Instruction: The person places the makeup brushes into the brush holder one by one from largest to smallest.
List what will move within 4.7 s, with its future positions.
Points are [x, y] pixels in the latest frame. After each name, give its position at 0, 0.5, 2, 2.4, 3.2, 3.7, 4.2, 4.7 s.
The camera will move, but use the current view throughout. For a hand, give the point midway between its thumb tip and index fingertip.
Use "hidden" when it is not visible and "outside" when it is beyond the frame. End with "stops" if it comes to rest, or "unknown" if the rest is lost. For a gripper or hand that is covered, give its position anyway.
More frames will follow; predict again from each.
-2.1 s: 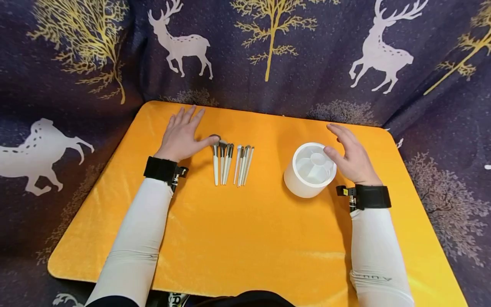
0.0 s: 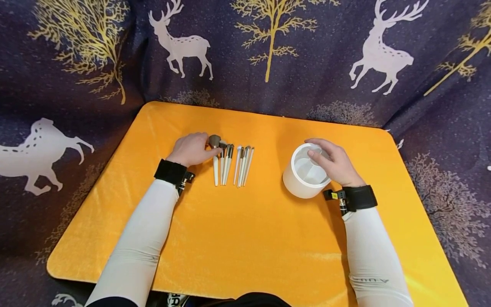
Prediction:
large fluffy powder brush with white handle: [216, 159] [216, 159] [214, 159] [213, 159] [207, 153] [209, 140] [213, 135] [219, 132]
left hand: [211, 151] [210, 153] [212, 156] [213, 156] [208, 148] [207, 135] [211, 130] [216, 129]

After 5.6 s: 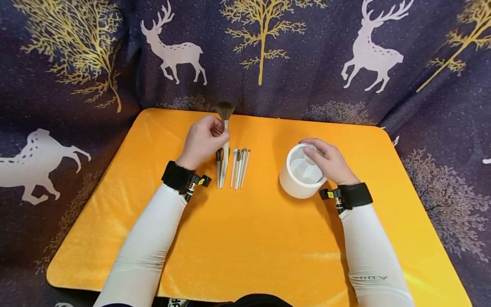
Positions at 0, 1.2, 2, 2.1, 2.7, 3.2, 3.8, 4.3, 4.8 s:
large fluffy powder brush with white handle: [226, 134] [255, 130] [268, 131] [270, 132] [280, 131] [287, 128] [291, 131] [295, 137] [304, 156]
left hand: [223, 130] [255, 125] [267, 131] [269, 131] [279, 131] [285, 127] [290, 130] [295, 136] [291, 131]

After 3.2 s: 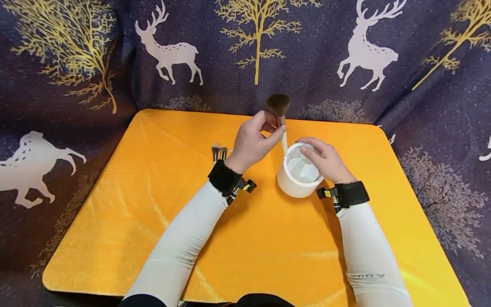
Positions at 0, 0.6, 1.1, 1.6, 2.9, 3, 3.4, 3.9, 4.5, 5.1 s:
large fluffy powder brush with white handle: [283, 128] [288, 130] [291, 137] [300, 155] stops
left hand: [281, 126] [286, 130] [291, 135] [287, 131] [249, 118] [246, 118] [234, 115] [223, 121] [214, 134] [213, 153]

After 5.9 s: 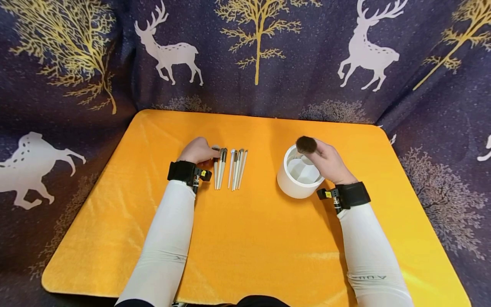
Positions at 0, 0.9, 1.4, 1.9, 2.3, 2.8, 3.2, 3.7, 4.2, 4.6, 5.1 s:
medium angled makeup brush with white handle: [216, 167] [215, 167] [214, 167] [214, 166] [214, 165] [214, 160] [216, 156] [220, 150] [226, 144] [230, 140] [236, 137]
left hand: [213, 158] [215, 159] [215, 158] [215, 158] [215, 156] [216, 151] [215, 147] [219, 142] [225, 134] [228, 131] [234, 131]

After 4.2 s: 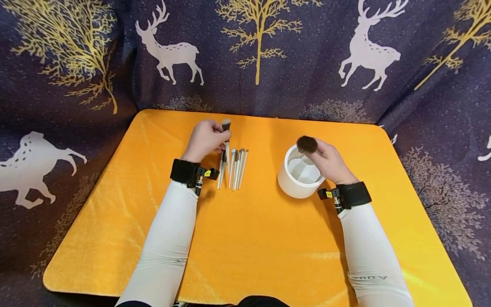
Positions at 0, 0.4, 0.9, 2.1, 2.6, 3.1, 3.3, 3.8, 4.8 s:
medium angled makeup brush with white handle: [227, 143] [231, 140] [236, 137] [246, 133] [252, 130] [258, 124] [261, 123] [270, 121] [287, 126]
left hand: [226, 134] [229, 131] [234, 130] [243, 123] [249, 119] [254, 115] [258, 114] [267, 112] [285, 117]

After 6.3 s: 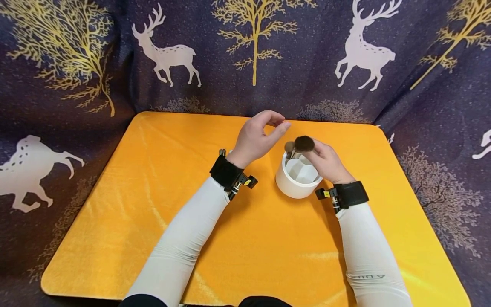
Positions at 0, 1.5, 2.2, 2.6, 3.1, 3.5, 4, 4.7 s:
left hand: [286, 123] [239, 113] [225, 121] [221, 130] [221, 147] [216, 155] [215, 158] [215, 159]

